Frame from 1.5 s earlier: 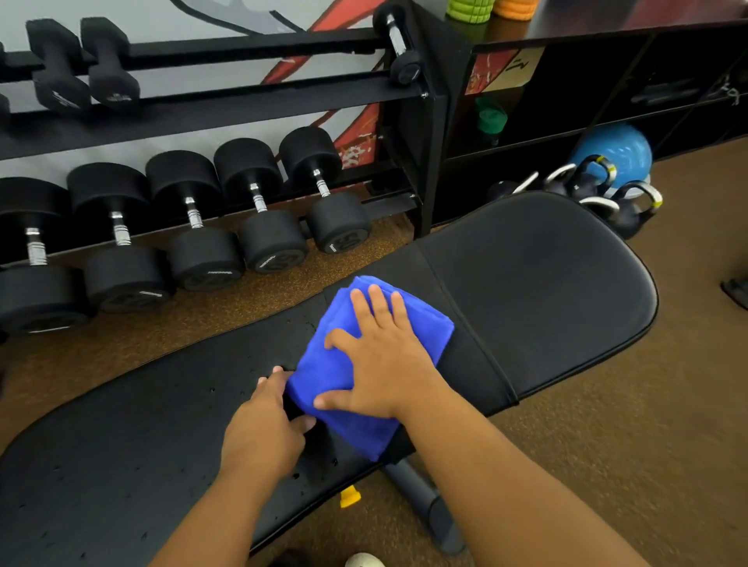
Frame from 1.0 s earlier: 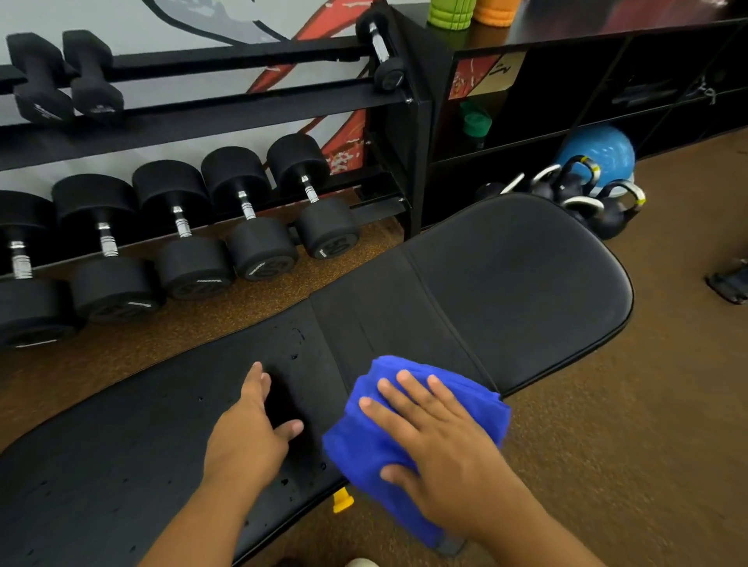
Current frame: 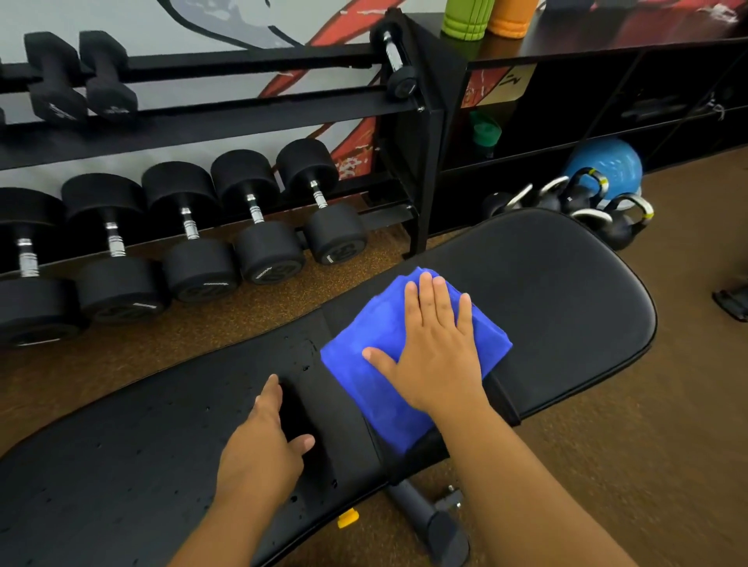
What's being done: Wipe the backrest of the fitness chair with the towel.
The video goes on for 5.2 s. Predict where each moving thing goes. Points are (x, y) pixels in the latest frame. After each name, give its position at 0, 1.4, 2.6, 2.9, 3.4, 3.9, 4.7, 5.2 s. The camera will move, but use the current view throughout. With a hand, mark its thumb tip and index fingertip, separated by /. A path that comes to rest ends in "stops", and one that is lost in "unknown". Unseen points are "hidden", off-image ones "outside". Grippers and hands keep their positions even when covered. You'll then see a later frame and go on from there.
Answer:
blue folded towel: (413, 354) (400, 474) (374, 488) (395, 460) (372, 487) (364, 448) (306, 412) (308, 421)
left hand: (305, 434)/(265, 367) (259, 425)/(260, 388) (279, 423)/(269, 396) (279, 423)/(269, 395) (277, 429)/(266, 397) (257, 434)/(248, 396) (234, 429)/(233, 394) (217, 442)/(230, 399)
right hand: (367, 344)/(416, 278) (362, 473)/(366, 416) (392, 471)/(457, 458) (416, 449)/(475, 442) (344, 466)/(383, 423) (329, 405)/(363, 362) (264, 384)/(281, 336) (268, 405)/(291, 352)

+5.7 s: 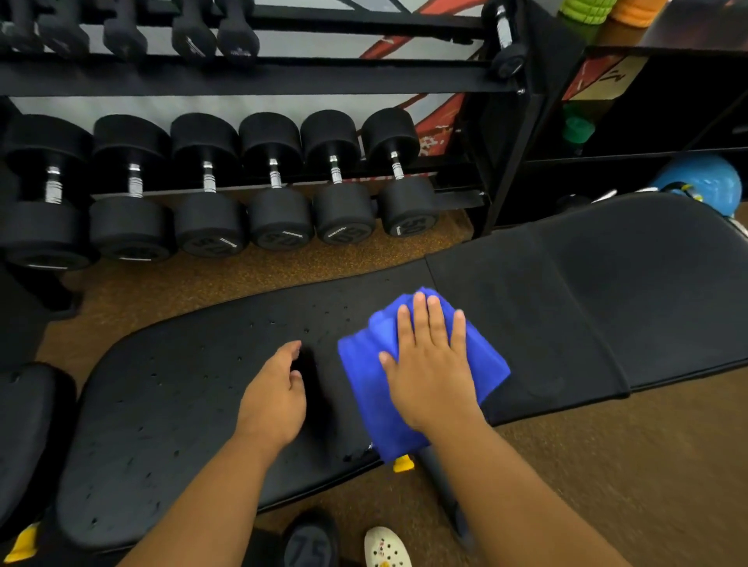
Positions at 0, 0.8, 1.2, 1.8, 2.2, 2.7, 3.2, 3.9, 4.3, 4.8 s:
blue folded towel: (418, 371) (347, 434) (412, 376) (335, 320) (357, 307) (327, 386) (292, 376) (304, 421) (388, 383) (364, 444)
left hand: (292, 368)/(296, 336) (255, 384)/(263, 347) (251, 387)/(258, 352) (229, 379)/(234, 344) (264, 398)/(249, 360) (199, 417)/(204, 378) (187, 428)/(189, 384) (185, 448)/(213, 401) (186, 457)/(214, 400) (179, 461)/(212, 400)
right hand: (384, 350)/(409, 309) (299, 433)/(329, 358) (374, 363)/(411, 315) (297, 306)/(333, 271) (327, 292)/(339, 262) (270, 430)/(270, 366) (241, 395)/(239, 353) (248, 444)/(249, 399) (330, 395)/(343, 360) (317, 486)/(310, 444)

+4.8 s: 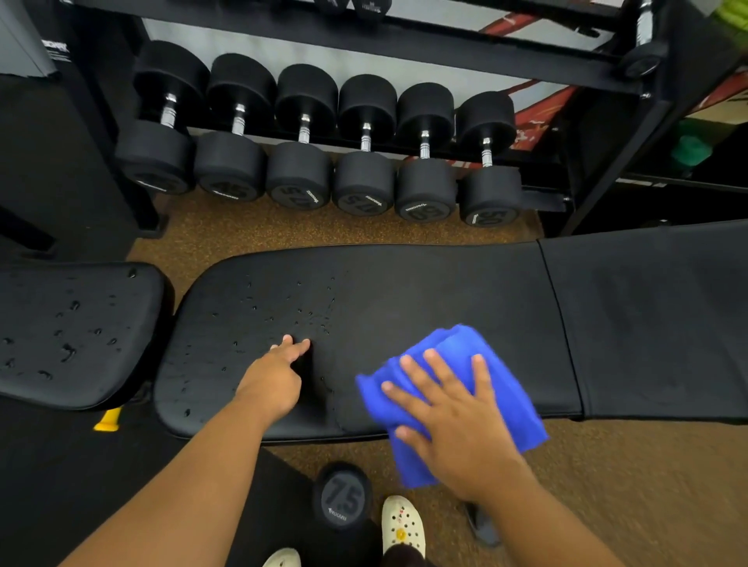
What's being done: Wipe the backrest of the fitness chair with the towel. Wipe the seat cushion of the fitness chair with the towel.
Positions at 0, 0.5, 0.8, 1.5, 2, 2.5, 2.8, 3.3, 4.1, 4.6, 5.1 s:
blue folded towel: (450, 402) (392, 341) (482, 354) (452, 385) (375, 400) (472, 381) (383, 397) (360, 417) (308, 360) (299, 290) (335, 306)
left hand: (273, 376)/(304, 331) (280, 363)/(299, 329) (280, 354)/(287, 319) (272, 344)/(264, 311) (267, 315)/(255, 280) (254, 294)/(254, 266) (229, 327)/(245, 316) (438, 410)/(404, 360) (356, 366)/(354, 329) (349, 277)/(333, 250) (381, 314)/(382, 282)
right hand: (402, 429)/(394, 391) (344, 350)/(343, 310) (424, 369)/(422, 336) (455, 454)/(397, 406) (359, 443)/(312, 419) (451, 431)/(408, 395) (369, 457)/(322, 421) (452, 432)/(424, 417) (381, 340)/(362, 320) (382, 283)/(369, 270) (405, 267)/(394, 259)

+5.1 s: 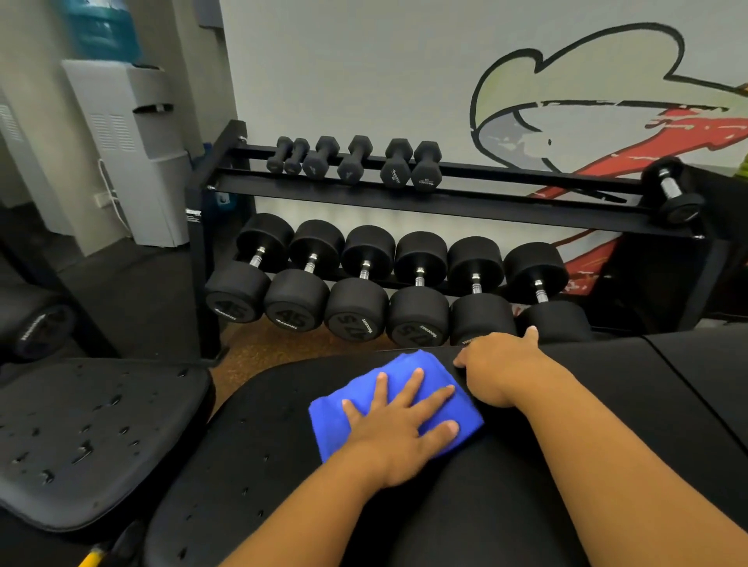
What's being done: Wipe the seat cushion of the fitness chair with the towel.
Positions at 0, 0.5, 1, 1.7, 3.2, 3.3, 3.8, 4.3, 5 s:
blue folded towel: (393, 409) (335, 404) (448, 387) (415, 399) (303, 403) (326, 401) (275, 396) (268, 421) (232, 457)
left hand: (451, 421)/(449, 383) (396, 390)/(383, 363) (514, 396)/(502, 359) (481, 400)/(470, 365) (359, 387)/(346, 362) (382, 396)/(373, 367) (329, 378)/(312, 356) (325, 408)/(314, 380) (292, 442)/(284, 408)
right hand: (476, 367)/(461, 363) (486, 370)/(456, 359) (488, 337)/(455, 306) (529, 354)/(485, 338) (415, 391)/(411, 360) (400, 394)/(397, 361) (413, 385)/(410, 357) (380, 404)/(374, 379) (401, 422)/(394, 393)

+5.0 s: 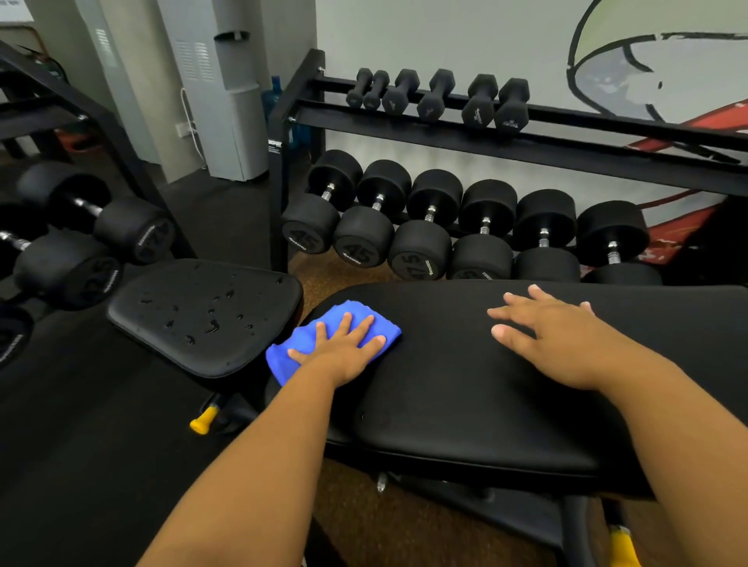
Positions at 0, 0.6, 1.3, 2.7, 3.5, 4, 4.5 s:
blue folded towel: (332, 345) (394, 368) (382, 351) (363, 423) (474, 433) (326, 414) (351, 381)
left hand: (382, 340)/(372, 314) (445, 381)/(440, 345) (437, 355)/(430, 324) (399, 466)/(413, 410) (515, 491)/(540, 428) (346, 458)/(365, 403) (390, 407)/(400, 365)
right hand: (494, 324)/(484, 305) (473, 321)/(464, 302) (471, 326)/(462, 307) (503, 335)/(489, 311) (511, 331)/(494, 305) (520, 360)/(492, 324) (418, 342)/(404, 316)

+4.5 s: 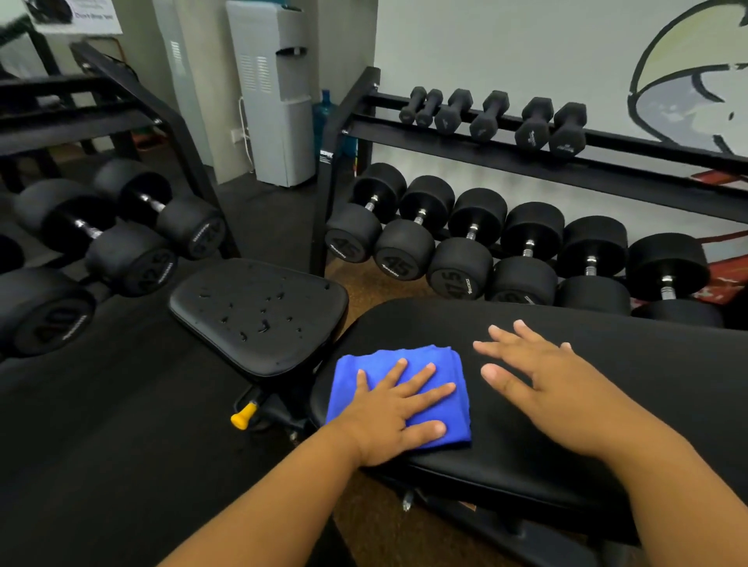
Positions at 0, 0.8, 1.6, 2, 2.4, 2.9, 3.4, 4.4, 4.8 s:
blue folded towel: (401, 395) (406, 382) (383, 341) (391, 368) (409, 321) (431, 314) (401, 315) (429, 313) (408, 327)
left hand: (440, 426)/(450, 384) (322, 357)/(330, 334) (321, 344)/(324, 315) (309, 341)/(313, 315) (303, 339)/(308, 312) (303, 340)/(307, 310) (306, 336)/(303, 303) (311, 336)/(309, 315) (318, 348)/(315, 326)
right hand: (482, 364)/(465, 336) (336, 407)/(351, 360) (335, 371)/(332, 338) (359, 394)/(335, 370) (353, 326)/(357, 307) (376, 318)/(386, 295) (350, 313)/(367, 313) (374, 306)/(397, 295) (352, 335)/(360, 310)

